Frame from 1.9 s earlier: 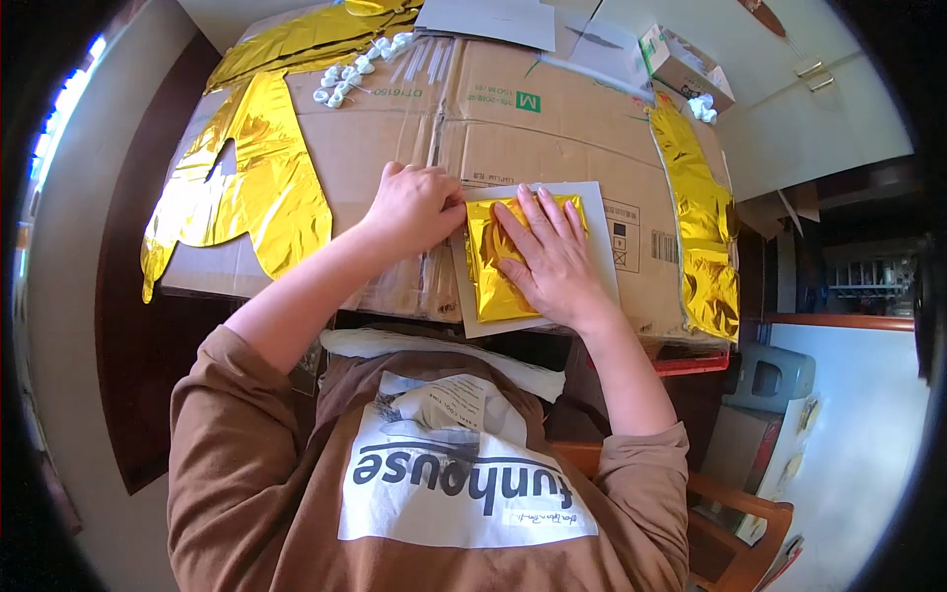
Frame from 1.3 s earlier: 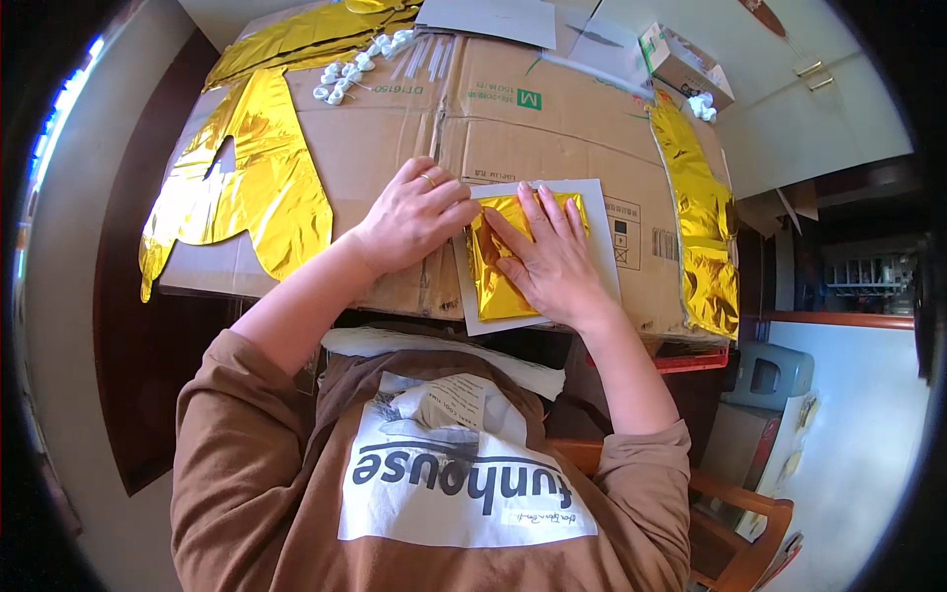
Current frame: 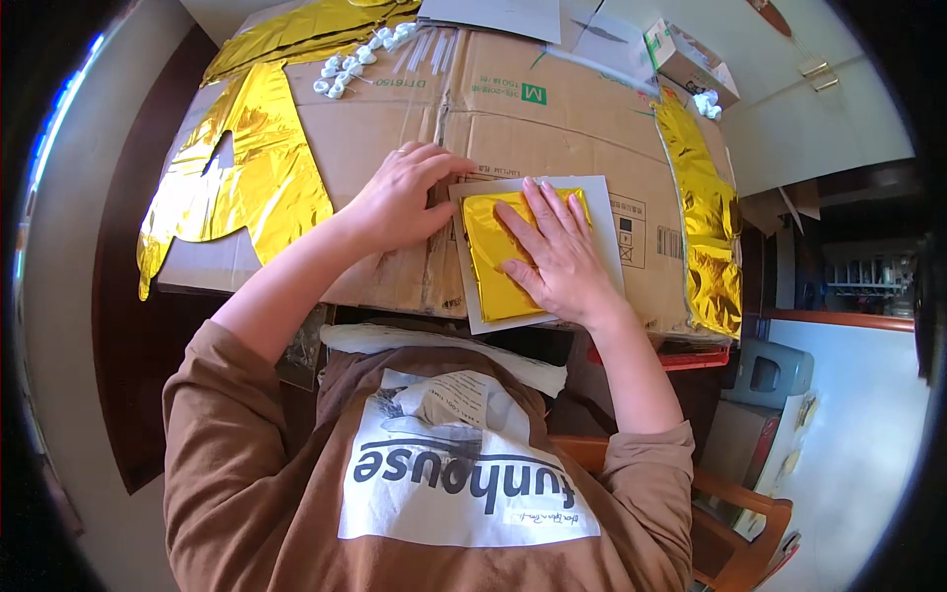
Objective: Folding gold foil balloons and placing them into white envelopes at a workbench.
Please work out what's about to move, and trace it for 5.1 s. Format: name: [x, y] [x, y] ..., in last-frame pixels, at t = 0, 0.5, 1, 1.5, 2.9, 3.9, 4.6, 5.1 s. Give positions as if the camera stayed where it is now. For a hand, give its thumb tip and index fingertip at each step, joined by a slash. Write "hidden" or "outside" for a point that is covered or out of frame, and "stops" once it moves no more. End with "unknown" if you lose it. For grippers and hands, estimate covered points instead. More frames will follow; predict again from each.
left hand: [449, 203]/[471, 166] [456, 218]/[486, 173] [463, 218]/[482, 177] [461, 212]/[485, 168] [457, 209]/[467, 188] [446, 265]/[464, 224] [443, 280]/[466, 222] [445, 277]/[467, 220]

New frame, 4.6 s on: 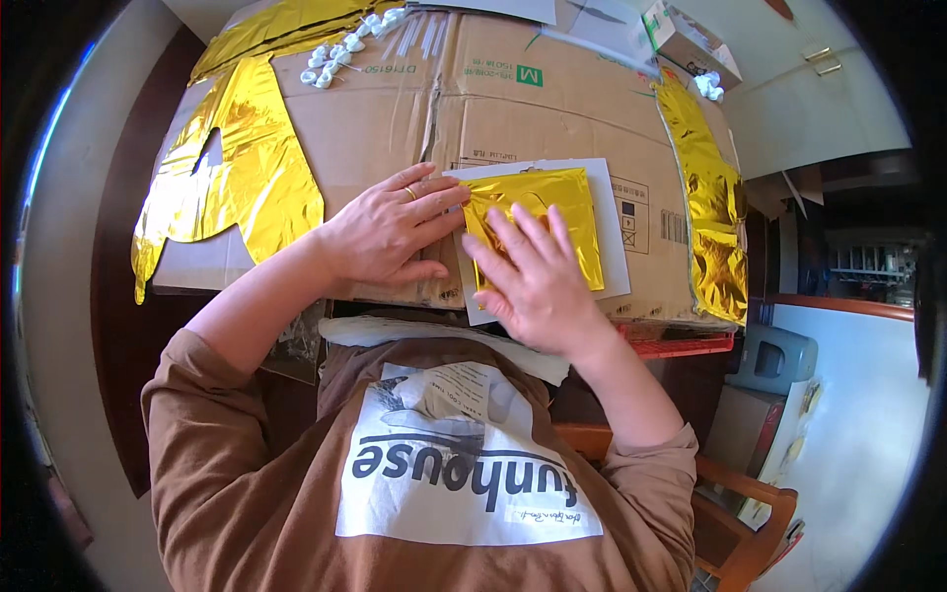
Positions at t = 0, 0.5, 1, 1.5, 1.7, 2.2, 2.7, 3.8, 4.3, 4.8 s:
left hand: [440, 269]/[463, 209] [442, 266]/[464, 206] [443, 262]/[460, 206] [466, 222]/[478, 193] [472, 207]/[483, 188] [516, 230]/[516, 184] [546, 262]/[514, 184] [562, 269]/[522, 174] [557, 270]/[521, 181] [555, 271]/[519, 183]
right hand: [482, 291]/[475, 236] [475, 307]/[466, 259] [484, 312]/[474, 260] [476, 335]/[468, 282] [475, 336]/[468, 281] [478, 336]/[470, 289] [556, 300]/[555, 270] [538, 226]/[558, 170] [615, 182]/[608, 169] [587, 186]/[580, 180]

